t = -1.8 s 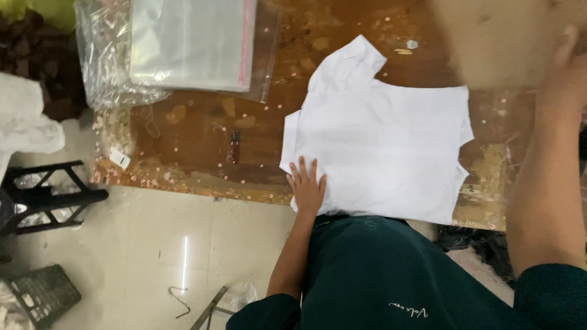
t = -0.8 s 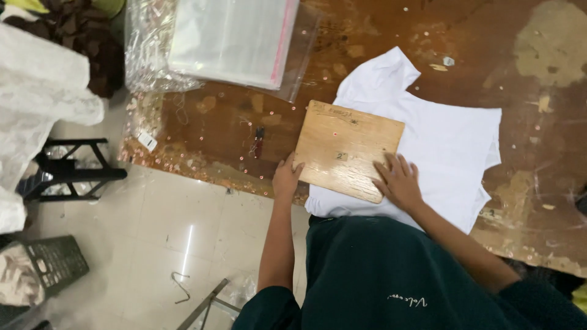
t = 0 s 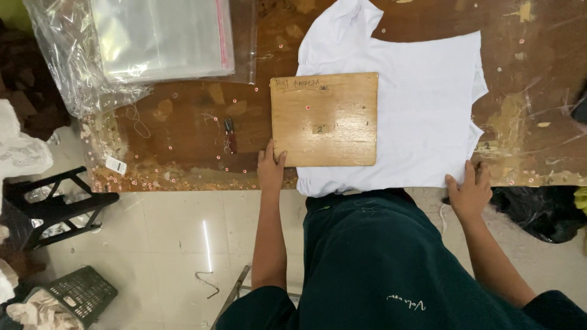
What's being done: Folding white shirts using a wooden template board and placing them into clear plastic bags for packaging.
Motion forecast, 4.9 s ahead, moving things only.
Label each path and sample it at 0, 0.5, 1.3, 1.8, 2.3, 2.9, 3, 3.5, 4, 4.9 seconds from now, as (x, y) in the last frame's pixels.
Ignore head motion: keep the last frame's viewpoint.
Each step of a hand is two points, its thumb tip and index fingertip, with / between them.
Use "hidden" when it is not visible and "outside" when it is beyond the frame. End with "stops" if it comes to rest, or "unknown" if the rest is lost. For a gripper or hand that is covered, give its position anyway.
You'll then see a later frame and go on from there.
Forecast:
white short-sleeved shirt: (390, 115) (395, 117) (417, 104) (418, 100) (414, 99) (414, 89) (411, 86) (406, 78) (401, 108) (397, 121)
left hand: (283, 152)/(270, 138) (311, 197)/(299, 187) (327, 151)/(329, 148) (356, 167)/(362, 154) (359, 166)/(361, 146) (370, 147)/(372, 134) (365, 135)/(365, 126) (335, 17)/outside (322, 98)/(327, 93) (369, 143)/(371, 125)
right hand: (450, 177)/(470, 164) (459, 182)/(445, 192) (476, 163)/(462, 165) (393, 181)/(393, 166) (442, 167)/(446, 146) (378, 150)/(374, 137) (384, 131)/(383, 117) (452, 43)/(456, 24) (467, 86)/(467, 81) (419, 99)/(429, 80)

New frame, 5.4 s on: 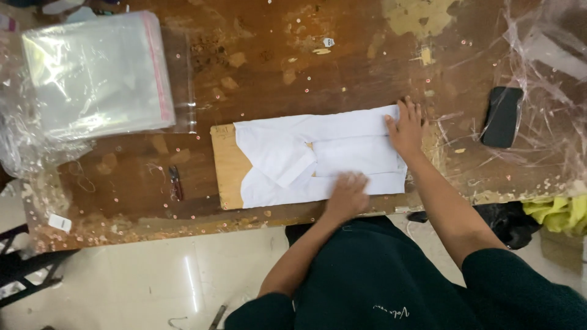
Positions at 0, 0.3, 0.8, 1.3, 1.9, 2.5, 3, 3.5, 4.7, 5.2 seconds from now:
white short-sleeved shirt: (321, 158) (318, 154) (279, 165) (273, 167) (254, 149) (287, 161) (283, 156) (288, 150) (285, 171) (305, 155)
wooden template board: (229, 167) (229, 167) (229, 167) (230, 166) (266, 147) (325, 197) (334, 177) (384, 200) (392, 80) (392, 80)
left hand: (361, 191)/(363, 174) (388, 187)/(389, 183) (306, 206)/(307, 205) (252, 215)/(253, 215) (229, 205)/(221, 202) (269, 214)/(268, 203) (273, 164)/(272, 147) (281, 151)/(277, 132) (287, 204)/(258, 196) (323, 192)/(319, 169)
right hand: (388, 116)/(401, 103) (390, 114)/(397, 106) (291, 109)/(286, 103) (254, 134)/(244, 119) (286, 136)/(281, 114) (341, 159)/(344, 155) (325, 189)/(329, 193) (422, 223)/(420, 224) (314, 159)/(318, 154) (291, 169)/(306, 163)

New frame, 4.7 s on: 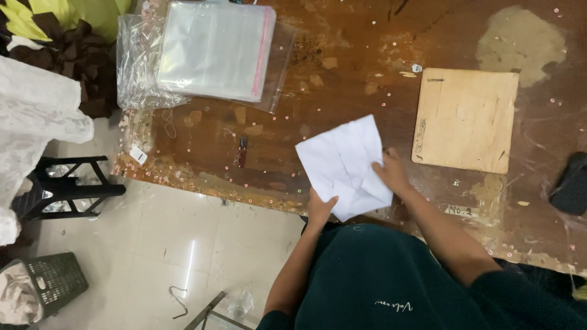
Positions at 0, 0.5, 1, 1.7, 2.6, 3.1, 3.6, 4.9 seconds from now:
white short-sleeved shirt: (344, 167) (370, 155) (370, 167) (376, 163) (421, 200) (424, 203) (401, 194) (348, 149)
clear plastic bag: hidden hidden (267, 70) (274, 64) (336, 149) (334, 145) (354, 139) (349, 142)
left hand: (338, 196)/(312, 183) (377, 194)/(377, 173) (302, 129)/(302, 119) (285, 105)/(286, 106) (377, 199)/(385, 182) (374, 182)/(380, 170) (379, 185)/(394, 185) (359, 194)/(355, 178)
right hand: (374, 164)/(378, 162) (358, 160)/(368, 163) (372, 158)/(383, 166) (376, 155)/(383, 161) (418, 202)/(423, 206) (422, 207)/(429, 207) (391, 202)/(396, 197) (337, 202)/(334, 181)

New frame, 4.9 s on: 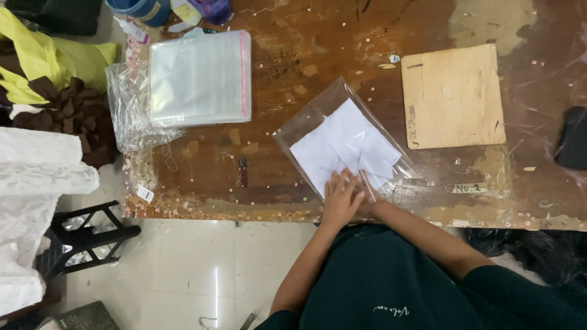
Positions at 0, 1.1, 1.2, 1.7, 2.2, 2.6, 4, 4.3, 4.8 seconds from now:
white short-sleeved shirt: (345, 151) (361, 144) (360, 145) (335, 104) (339, 116) (338, 119) (323, 148) (323, 152) (328, 145)
clear plastic bag: (343, 145) (358, 136) (358, 137) (343, 112) (343, 125) (343, 126) (329, 155) (330, 162) (335, 157)
left hand: (363, 194)/(356, 178) (374, 198)/(371, 175) (372, 202)/(368, 176) (327, 176)/(328, 154) (331, 191)/(310, 176) (332, 195)/(331, 185) (303, 203)/(314, 201) (318, 197)/(315, 203) (307, 212)/(317, 199)
right hand: (344, 204)/(338, 184) (394, 196)/(394, 196) (395, 192)/(395, 188) (378, 171)/(384, 156) (365, 192)/(365, 180) (336, 198)/(334, 195) (429, 181)/(431, 168) (426, 175)/(423, 168) (398, 184)/(381, 172)

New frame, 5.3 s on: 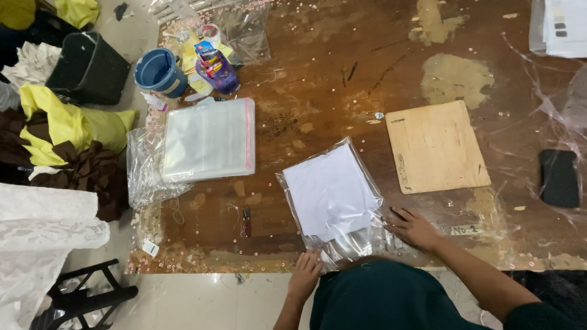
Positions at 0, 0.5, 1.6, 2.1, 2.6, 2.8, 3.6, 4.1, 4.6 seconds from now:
white short-sleeved shirt: (330, 193) (340, 200) (357, 182) (337, 163) hidden hidden hidden hidden hidden
clear plastic bag: (334, 204) (340, 198) (359, 182) (337, 163) hidden hidden hidden hidden hidden
left hand: (317, 271)/(323, 260) (309, 236)/(308, 242) (369, 237)/(375, 219) (368, 209)/(373, 201) (359, 215)/(362, 203) (364, 220)/(365, 205) (368, 279)/(378, 255) outside outside
right hand: (396, 235)/(383, 227) (389, 212)/(391, 216) (392, 211)/(392, 210) (354, 138)/(355, 135) (378, 125)/(376, 131) (371, 213)/(364, 199) (370, 274)/(375, 253) outside outside

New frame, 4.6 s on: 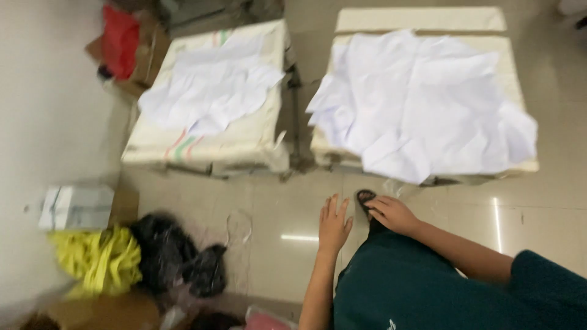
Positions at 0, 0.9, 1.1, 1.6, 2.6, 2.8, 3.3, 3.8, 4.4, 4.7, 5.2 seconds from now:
white short-sleeved shirt: (422, 103) (413, 102) (407, 101) (310, 175) outside outside outside outside outside outside outside
left hand: (350, 218)/(347, 200) (345, 139)/(352, 130) (333, 129)/(337, 125) (216, 261)/(223, 256) outside outside outside outside outside outside outside
right hand: (371, 213)/(364, 205) (450, 156)/(449, 152) (443, 161)/(440, 152) (357, 199)/(349, 197) (160, 322)/(156, 325) outside outside outside outside outside outside

